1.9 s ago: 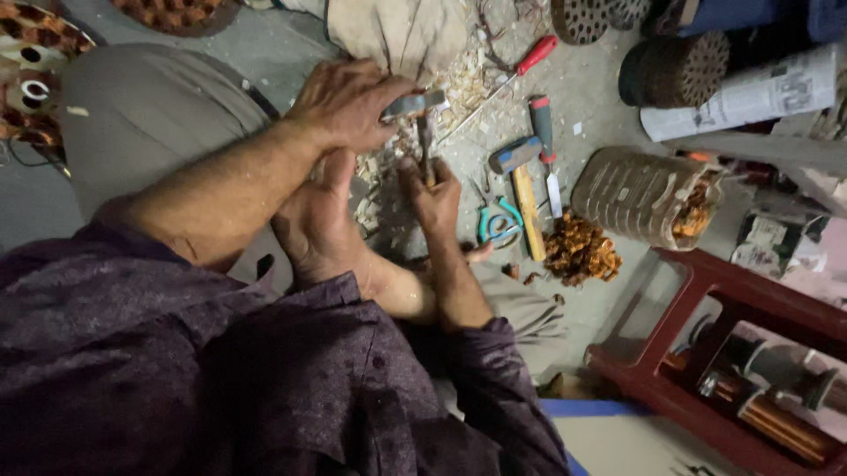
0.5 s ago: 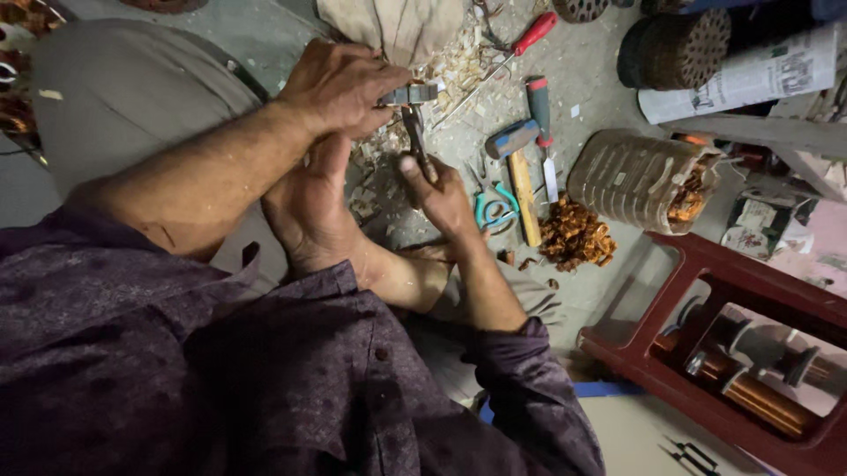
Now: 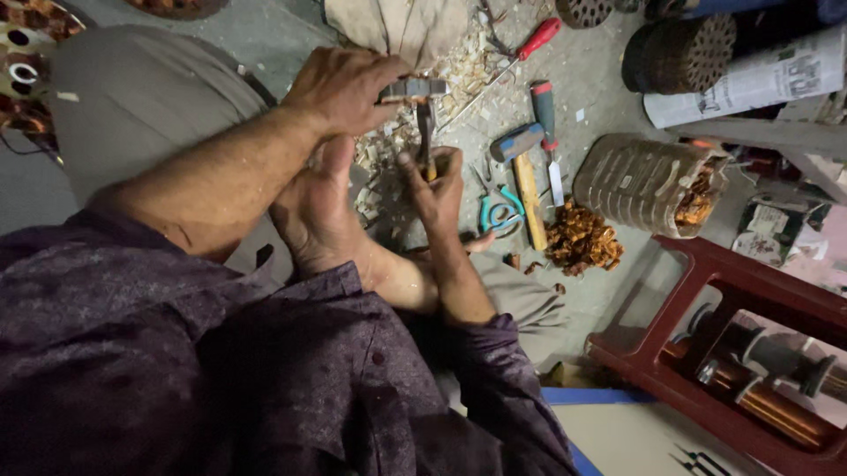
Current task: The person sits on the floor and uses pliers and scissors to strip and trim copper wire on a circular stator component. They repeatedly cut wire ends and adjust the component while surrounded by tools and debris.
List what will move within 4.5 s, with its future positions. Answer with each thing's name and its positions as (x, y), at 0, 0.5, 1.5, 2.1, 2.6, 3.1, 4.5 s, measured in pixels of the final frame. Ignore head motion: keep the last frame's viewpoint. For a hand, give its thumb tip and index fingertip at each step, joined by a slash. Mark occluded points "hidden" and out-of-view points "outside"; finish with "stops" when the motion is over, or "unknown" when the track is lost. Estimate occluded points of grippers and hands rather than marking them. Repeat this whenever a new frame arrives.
left hand: (397, 113)/(402, 70) (395, 115)/(403, 76) (393, 123)/(408, 78) (395, 102)/(409, 58) (392, 111)/(398, 75) (394, 115)/(402, 73) (395, 96)/(406, 52)
right hand: (406, 158)/(421, 168) (422, 179)/(418, 156) (410, 165)/(426, 163) (411, 158)/(431, 172) (427, 177)/(422, 156) stops

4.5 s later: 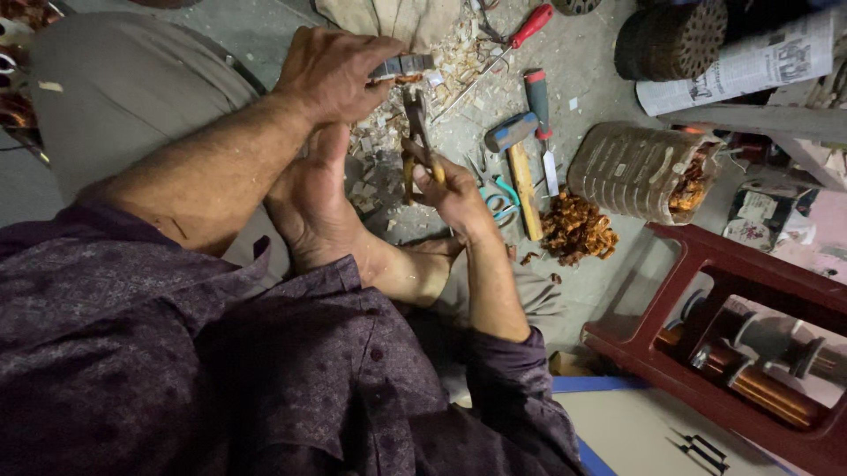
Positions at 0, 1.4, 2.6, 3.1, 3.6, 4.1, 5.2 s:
left hand: (388, 87)/(398, 42) (394, 91)/(401, 58) (386, 90)/(392, 54) (387, 94)/(392, 53) (386, 104)/(387, 66) (387, 102)/(392, 61) (388, 95)/(388, 51)
right hand: (416, 169)/(410, 146) (397, 148)/(420, 157) (407, 171)/(397, 149) (409, 173)/(405, 147) (418, 173)/(416, 155) (416, 159)/(421, 137) (411, 149)/(421, 167)

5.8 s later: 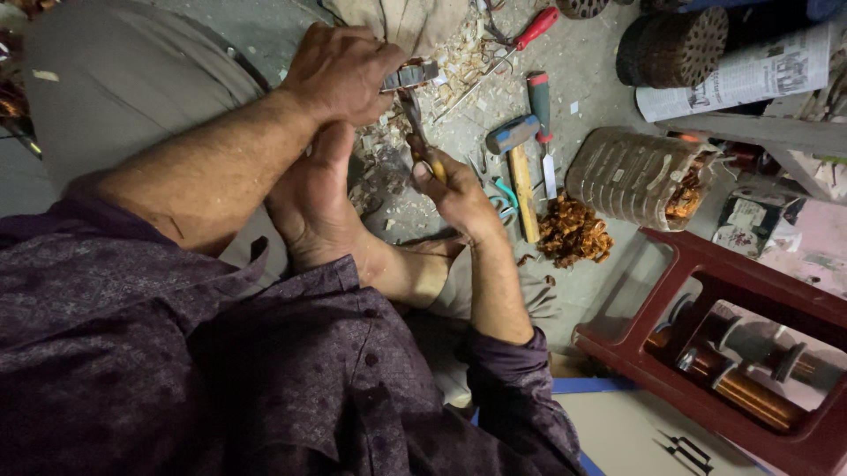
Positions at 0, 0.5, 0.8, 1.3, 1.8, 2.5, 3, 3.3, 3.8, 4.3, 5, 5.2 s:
left hand: (387, 103)/(397, 58) (387, 107)/(392, 68) (397, 101)/(398, 65) (397, 96)/(410, 34) (392, 95)/(399, 56) (396, 111)/(413, 67) (390, 107)/(412, 64) (395, 104)/(411, 50) (397, 95)/(401, 48) (393, 102)/(400, 58) (389, 109)/(402, 64) (395, 101)/(409, 47)
right hand: (415, 169)/(413, 160) (407, 157)/(418, 139) (391, 148)/(410, 153) (409, 148)/(414, 171) (417, 176)/(416, 147) (411, 165)/(416, 156) (393, 165)/(400, 163) (399, 150)/(409, 161) (415, 172)/(411, 154) (415, 166)/(412, 159) (396, 148)/(406, 158) (397, 141)/(414, 156)

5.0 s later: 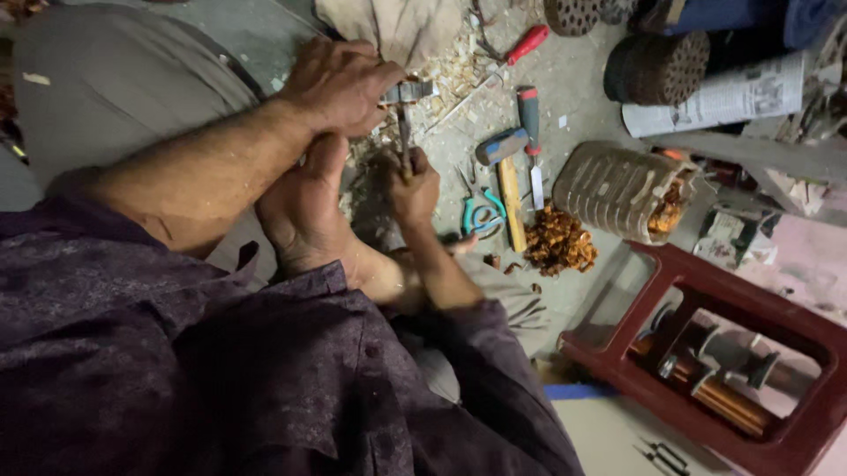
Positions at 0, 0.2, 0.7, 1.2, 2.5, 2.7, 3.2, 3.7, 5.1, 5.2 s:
round stator with copper windings: (396, 93) (398, 87) (399, 83) (381, 45) (398, 52) (397, 57) (399, 63) (401, 75) (418, 69) (419, 65)
yellow-handled cutting pliers: (405, 148) (406, 149) (412, 157) (365, 171) stops
teal-handled needle-nose pliers: (478, 200) (478, 200) (478, 200) (475, 190) (434, 163) (433, 166) (433, 169) (419, 177) (410, 171) (408, 169)
left hand: (382, 118)/(395, 74) (387, 111)/(403, 59) (392, 103)/(398, 61) (401, 28)/outside (406, 56)/(404, 20) (409, 54)/(410, 23) (411, 57)/(411, 25) (416, 78)/(423, 58) (415, 74)/(421, 48) (415, 72)/(422, 46)
right hand: (388, 156)/(397, 166) (389, 149)/(405, 164) (404, 169)/(405, 164) (453, 189)/(473, 186) (436, 169)/(420, 189) (438, 174)/(421, 194) (439, 176)/(422, 195) (427, 179)/(414, 204) (432, 174)/(409, 204) (427, 174)/(404, 200)

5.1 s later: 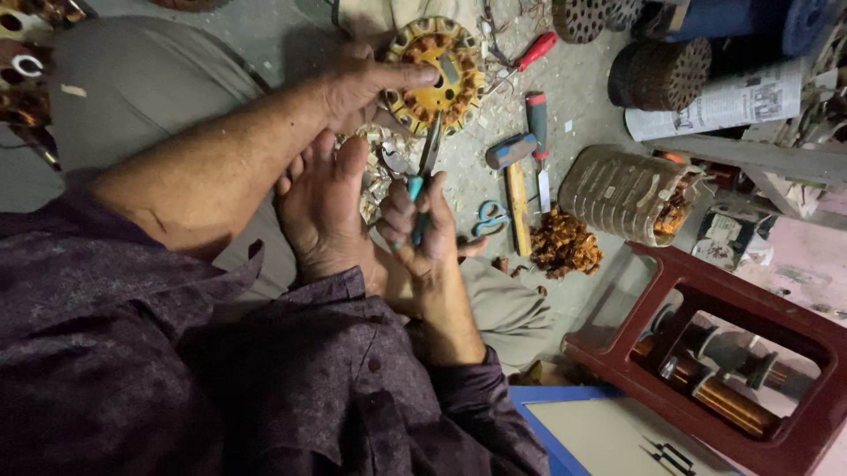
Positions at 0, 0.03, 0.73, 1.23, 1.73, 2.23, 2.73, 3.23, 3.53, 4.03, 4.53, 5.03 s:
round stator with copper windings: (431, 75) (432, 72) (414, 73) (418, 88) (415, 104) (436, 93) (414, 74) (417, 78) (427, 85) (417, 77) (419, 83) (424, 92)
teal-handled needle-nose pliers: (423, 175) (421, 173) (461, 178) (449, 182) (413, 202) (425, 191) (441, 185) (429, 165) (434, 167) (449, 197) (460, 189) (464, 185)
left hand: (430, 80)/(434, 55) (430, 79)/(435, 53) (433, 75)/(413, 25) (439, 93)/(433, 54) (427, 113)/(433, 81) (432, 100)/(438, 76) (431, 81)/(422, 40) (439, 81)/(428, 44) (437, 59)/(442, 53) (433, 52)/(434, 57) (441, 74)/(434, 54) (439, 87)/(441, 68)
right hand: (444, 178)/(422, 208) (439, 178)/(416, 203) (458, 191)/(451, 202) (448, 187)/(440, 201) (439, 202)/(416, 236) (448, 197)/(424, 225) (443, 198)/(427, 202) (432, 171)/(407, 177) (440, 178)/(416, 196) (452, 211)/(432, 208) (461, 200)/(449, 206) (465, 192)/(453, 205)

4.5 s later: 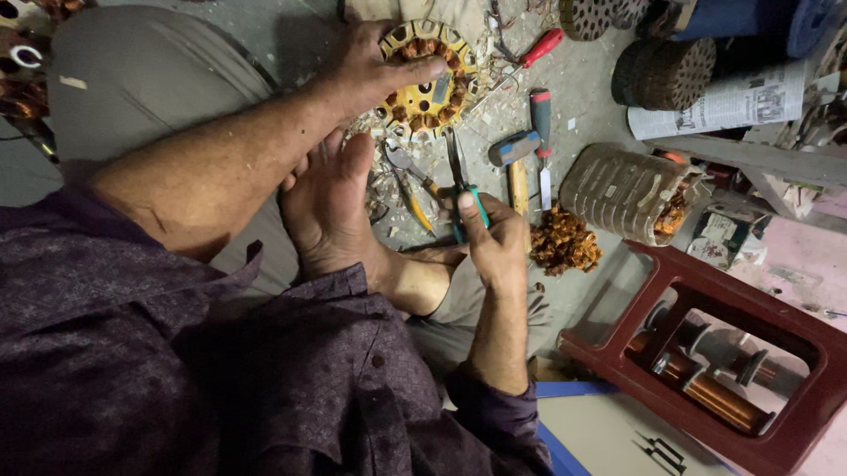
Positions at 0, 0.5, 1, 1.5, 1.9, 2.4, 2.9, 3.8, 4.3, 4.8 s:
round stator with copper windings: (423, 78) (428, 87) (426, 109) (421, 74) (422, 86) (419, 106) (420, 116) (420, 102) (412, 113) (423, 117)
teal-handled needle-nose pliers: (462, 186) (467, 182) (432, 204) (460, 190) (468, 188) (455, 193) (422, 211) (469, 195) (437, 200) (427, 212)
left hand: (447, 69)/(439, 49) (444, 83)/(446, 63) (445, 98)/(441, 91) (436, 73)/(434, 43) (439, 87)/(422, 49) (435, 111)/(441, 83) (442, 102)/(437, 89) (436, 105)/(436, 77) (428, 118)/(426, 94) (439, 120)/(439, 85)
right hand: (463, 197)/(450, 203) (467, 189)/(455, 202) (461, 205)/(436, 237) (459, 203)/(445, 197) (464, 199)/(455, 208) (452, 200)/(452, 212) (448, 208)/(427, 240) (468, 206)/(462, 215) (439, 205)/(430, 229) (450, 213)/(433, 244)

